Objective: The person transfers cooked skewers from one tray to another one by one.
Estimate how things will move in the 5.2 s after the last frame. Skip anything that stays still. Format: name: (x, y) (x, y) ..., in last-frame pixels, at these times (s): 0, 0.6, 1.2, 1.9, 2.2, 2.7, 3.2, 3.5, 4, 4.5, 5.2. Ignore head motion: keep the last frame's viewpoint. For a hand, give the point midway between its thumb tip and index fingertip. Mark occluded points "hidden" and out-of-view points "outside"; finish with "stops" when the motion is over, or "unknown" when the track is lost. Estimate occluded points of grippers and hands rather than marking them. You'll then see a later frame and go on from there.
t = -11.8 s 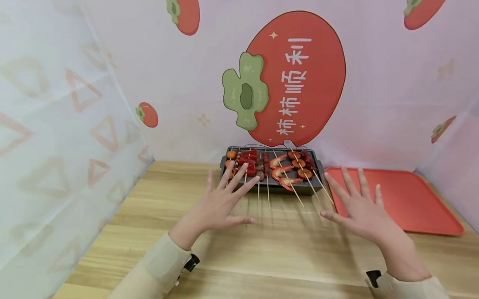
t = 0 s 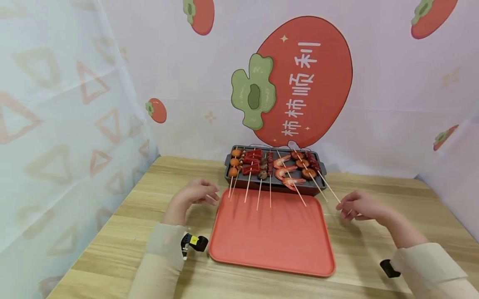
dark red meat skewer: (314, 164) (314, 164) (312, 163) (316, 163) (320, 158) (332, 162) (345, 175) (337, 188) (337, 200) (326, 209) (322, 213)
left hand: (214, 191) (216, 198) (216, 202) (217, 207) stops
right hand: (335, 211) (333, 185) (323, 189) (321, 188) (325, 188) (338, 202) (350, 223) (348, 234) (345, 253) (336, 259) (332, 262)

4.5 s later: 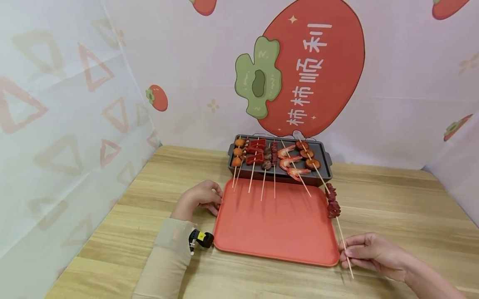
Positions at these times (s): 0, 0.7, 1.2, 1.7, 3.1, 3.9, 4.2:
dark red meat skewer: (332, 202) (328, 205) (329, 206) (323, 208) stops
right hand: (341, 252) (337, 255) (339, 257) (337, 260) (346, 212) (331, 181) (325, 179)

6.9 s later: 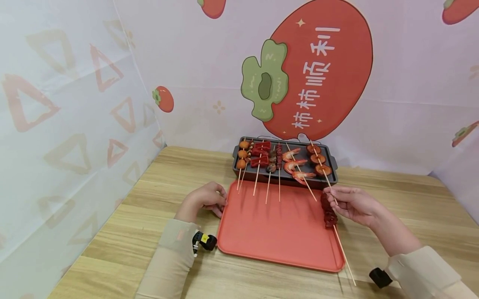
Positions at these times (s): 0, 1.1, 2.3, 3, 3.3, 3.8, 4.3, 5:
brown mushroom skewer: (319, 159) (330, 168) (333, 198) (326, 210) (324, 212) (319, 212) (315, 210) (314, 213)
right hand: (325, 192) (341, 212) (350, 251) (348, 266) (346, 266) (334, 256) (325, 256) (328, 261)

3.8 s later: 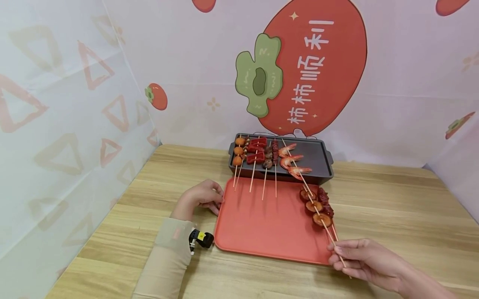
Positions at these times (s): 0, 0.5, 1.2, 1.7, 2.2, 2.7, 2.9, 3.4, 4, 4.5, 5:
right hand: (331, 251) (322, 251) (325, 255) (336, 225) (325, 188) (310, 186) (308, 185) (304, 183) stops

